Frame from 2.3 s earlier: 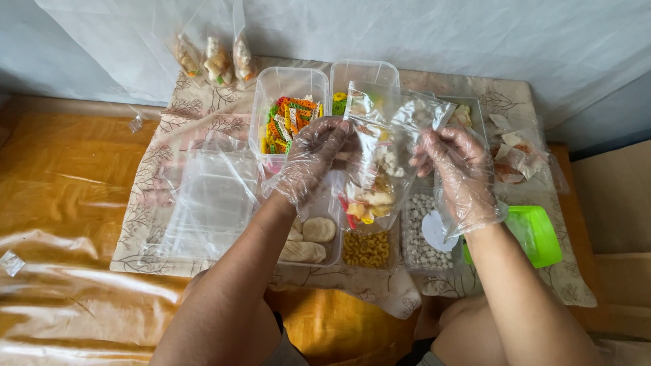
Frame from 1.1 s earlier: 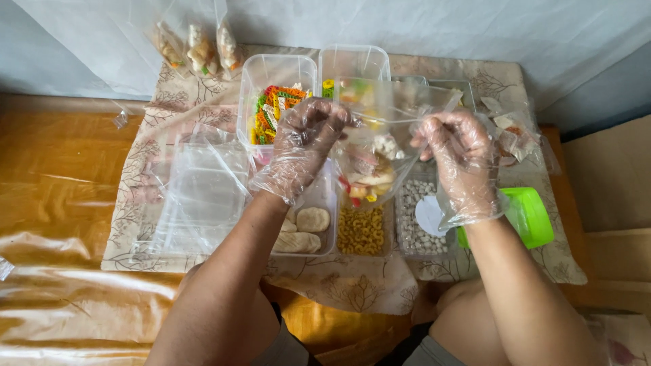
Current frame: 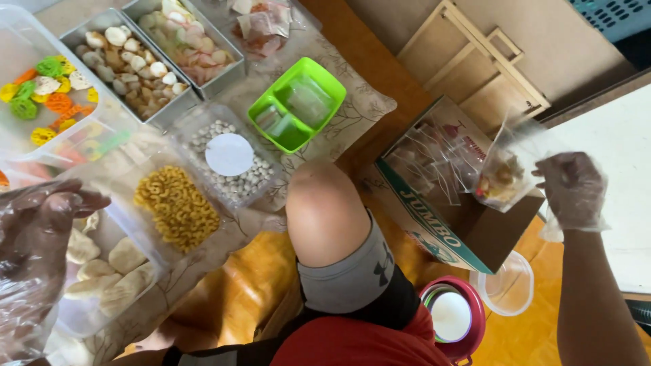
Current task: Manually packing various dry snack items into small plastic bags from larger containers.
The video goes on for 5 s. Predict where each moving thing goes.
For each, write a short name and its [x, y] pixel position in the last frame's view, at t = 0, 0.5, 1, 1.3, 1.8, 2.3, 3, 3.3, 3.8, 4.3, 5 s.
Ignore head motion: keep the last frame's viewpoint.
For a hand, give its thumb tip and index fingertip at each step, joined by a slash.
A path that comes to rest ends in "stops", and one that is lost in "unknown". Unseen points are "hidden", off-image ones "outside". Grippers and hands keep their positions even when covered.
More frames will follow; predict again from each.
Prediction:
clear plastic bag filled with mixed snacks: [506, 171] [459, 194] [425, 178] hidden hidden hidden hidden hidden hidden hidden hidden
right hand: [545, 168]/[554, 168] [490, 205]/[496, 205] [438, 211]/[434, 202] [452, 200]/[431, 194] [452, 215]/[433, 209] [433, 147]/[414, 138] [191, 108]/[190, 96] [178, 119]/[172, 107] [162, 130]/[156, 119] [158, 136]/[151, 124] outside

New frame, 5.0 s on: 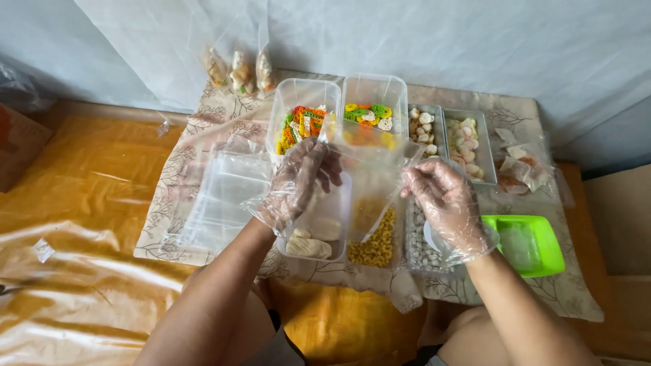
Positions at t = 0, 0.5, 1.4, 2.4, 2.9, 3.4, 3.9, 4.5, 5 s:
clear plastic packing bag: [368, 183] [380, 184] [404, 216] [388, 162] [386, 167] [381, 169] [380, 186] [385, 203] [394, 274]
left hand: [322, 140]/[341, 154] [371, 180]/[363, 140] [397, 228]/[398, 198] [350, 150]/[340, 124] [334, 145]/[330, 130] [335, 145]/[329, 145] [327, 156]/[329, 160] [310, 168]/[304, 150] [351, 305]/[380, 219]
right hand: [408, 174]/[410, 172] [410, 183]/[415, 183] [429, 239]/[417, 236] [436, 194]/[412, 150] [428, 206]/[407, 158] [430, 204]/[406, 161] [434, 226]/[381, 184] [395, 240]/[379, 184] [371, 288]/[350, 281]

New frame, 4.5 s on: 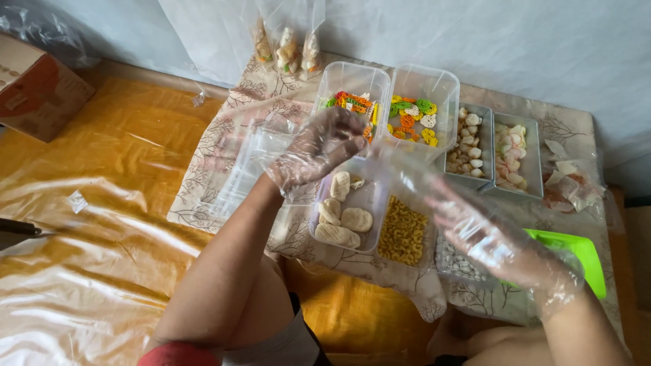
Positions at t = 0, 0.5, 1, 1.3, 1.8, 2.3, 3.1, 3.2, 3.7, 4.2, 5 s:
clear plastic packing bag: [442, 198] [438, 273] [373, 196] [280, 90] [269, 80] [265, 81] [270, 88] [276, 89] [283, 88] stops
left hand: [364, 153]/[359, 134] [392, 300]/[427, 215] [370, 189]/[386, 164] [318, 122]/[273, 53] [295, 106]/[229, 54] [285, 113]/[228, 68] [291, 107]/[250, 67] [298, 110]/[255, 69] [301, 111]/[257, 69] [300, 110]/[266, 71] [293, 104]/[259, 69]
right hand: [446, 238]/[442, 177] [408, 285]/[388, 275] [443, 237]/[421, 214] [444, 171]/[440, 144] [341, 111]/[348, 97] [324, 125]/[338, 89] [325, 109]/[333, 98] [323, 111]/[331, 101] [349, 92]/[347, 90] [340, 112]/[344, 107] [344, 125]/[345, 118]

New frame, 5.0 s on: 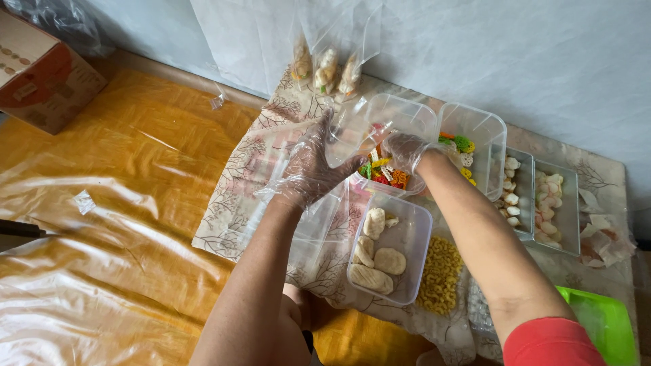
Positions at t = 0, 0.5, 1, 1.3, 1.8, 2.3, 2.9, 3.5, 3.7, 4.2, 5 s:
clear plastic packing bag: [353, 137] [354, 141] [365, 150] [371, 152] [361, 144] [331, 147] [328, 150] [374, 155] [382, 154] [409, 159] [492, 172]
yellow lattice cracker: hidden [402, 123] [387, 143] [387, 157] hidden hidden hidden hidden hidden hidden hidden
orange lattice cracker: hidden hidden hidden hidden hidden hidden hidden [392, 144] [382, 154] [421, 200] [493, 214]
left hand: [364, 160]/[327, 112] [362, 165]/[329, 116] [375, 178]/[348, 116] [376, 184]/[354, 120] [371, 168]/[337, 106] [353, 142]/[313, 95] [356, 149]/[318, 99] [384, 180]/[361, 115] [388, 182]/[367, 113] [423, 145]/[393, 97] [508, 174]/[474, 108]
right hand: [389, 163]/[390, 155] [401, 137]/[406, 128] [398, 154]/[398, 144] [391, 146]/[391, 139] [413, 97]/[413, 90] [378, 147]/[381, 143] [394, 139]/[392, 141] [416, 139]/[404, 138] [433, 127]/[424, 123] [536, 176]/[535, 165] [494, 188]/[497, 178]

